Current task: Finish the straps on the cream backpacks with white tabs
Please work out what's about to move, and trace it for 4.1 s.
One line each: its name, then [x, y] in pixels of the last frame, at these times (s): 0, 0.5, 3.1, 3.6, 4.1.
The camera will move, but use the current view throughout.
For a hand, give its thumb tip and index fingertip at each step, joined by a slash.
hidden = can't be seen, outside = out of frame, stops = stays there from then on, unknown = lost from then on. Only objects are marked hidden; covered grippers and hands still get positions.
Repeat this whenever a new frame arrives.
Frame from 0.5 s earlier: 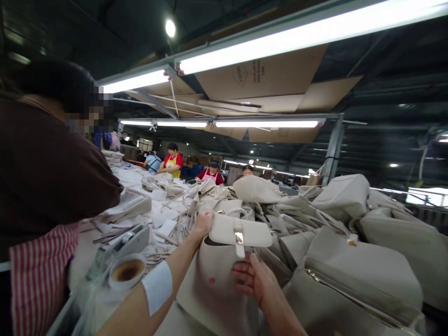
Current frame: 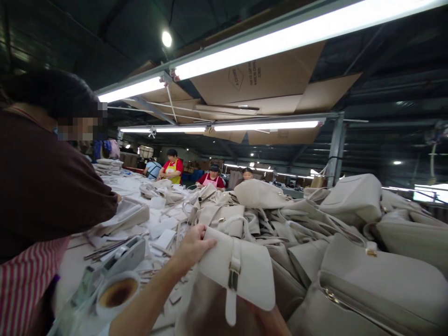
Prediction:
cream backpack with gold buckle strap: [227, 285] [233, 295] [233, 286] [227, 294] [231, 278]
left hand: [218, 239]/[214, 235] [217, 248]/[214, 241] [211, 270]/[211, 264] [232, 227]/[231, 218] [225, 219]/[227, 231]
right hand: [239, 274]/[234, 271] [272, 264]/[250, 268] unknown

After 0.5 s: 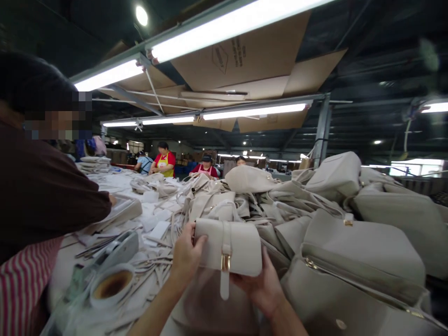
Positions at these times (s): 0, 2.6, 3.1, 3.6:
cream backpack with gold buckle strap: [221, 275] [223, 267] [217, 275] [219, 260]
left hand: [204, 234]/[202, 228] [201, 256]/[201, 250] [220, 213]/[219, 205] [212, 207]/[214, 218]

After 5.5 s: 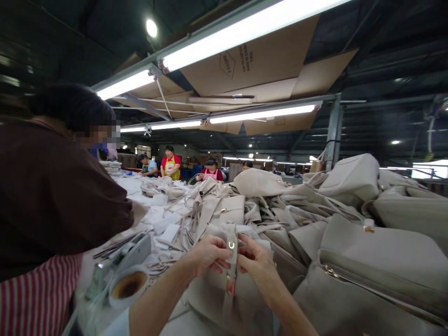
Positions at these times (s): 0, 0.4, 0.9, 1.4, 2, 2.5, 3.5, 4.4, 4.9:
cream backpack with gold buckle strap: [231, 280] [227, 273] [232, 288] [234, 282] [234, 282] [239, 283] [243, 279] [238, 272] [233, 270]
cream backpack with open flap: [374, 285] [374, 285] [374, 285] [374, 285] [374, 285] [374, 285] [374, 285] [355, 309] [286, 240]
left hand: [237, 258]/[232, 256] [234, 268]/[235, 262] [237, 272]/[238, 263] [234, 274]/[235, 265] [229, 261]/[224, 257] [226, 250]/[227, 255] [241, 246]/[237, 246] [235, 240]/[232, 246] [231, 238]/[233, 248]
right hand: [234, 255]/[232, 236] [235, 261]/[231, 240] [232, 265]/[228, 257] [232, 269]/[224, 258] [231, 277]/[227, 265] [228, 293]/[226, 297] outside outside unknown

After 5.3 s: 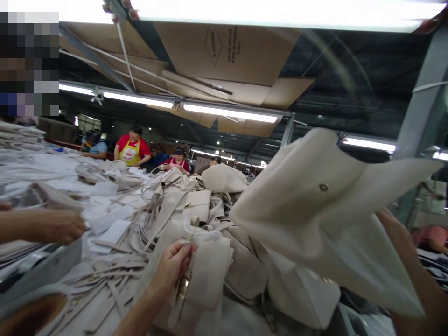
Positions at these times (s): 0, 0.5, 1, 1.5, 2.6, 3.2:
cream backpack with open flap: [235, 224] [217, 202] [222, 205] stops

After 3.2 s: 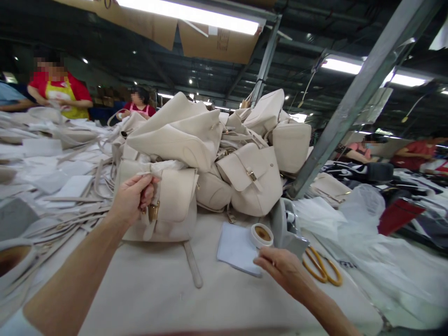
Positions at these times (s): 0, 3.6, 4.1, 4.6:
cream backpack with gold buckle strap: [158, 203] [144, 212] [145, 211] [152, 206]
white wrapping paper sheet: [238, 248] hidden [119, 241] [120, 217]
left hand: [153, 177]/[157, 183] [121, 213]/[123, 218] [112, 219]/[110, 213] [127, 216]/[115, 215]

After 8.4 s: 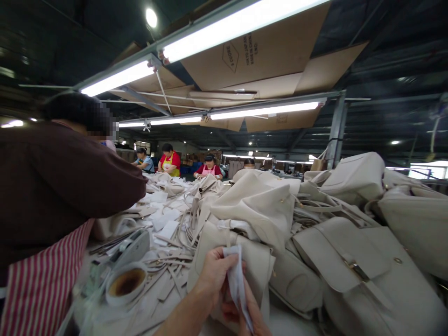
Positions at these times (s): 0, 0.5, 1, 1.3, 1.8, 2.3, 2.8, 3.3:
white wrapping paper sheet: [237, 282] [227, 279] [214, 287] [216, 280] [211, 292] [210, 292] [220, 300] [225, 294]
left hand: [241, 257]/[237, 258] [232, 259]/[226, 258] [222, 256]/[218, 261] [218, 259]/[224, 265] [223, 256]/[217, 257] [224, 266]/[222, 263] [227, 267]/[224, 263] [232, 264]/[228, 260]
right hand: [240, 292]/[232, 279] [231, 309]/[222, 284] [223, 250]/[222, 262] [223, 250]/[224, 264] [222, 252]/[220, 264] [222, 255]/[218, 260] [224, 258]/[218, 253] [230, 255]/[222, 254]

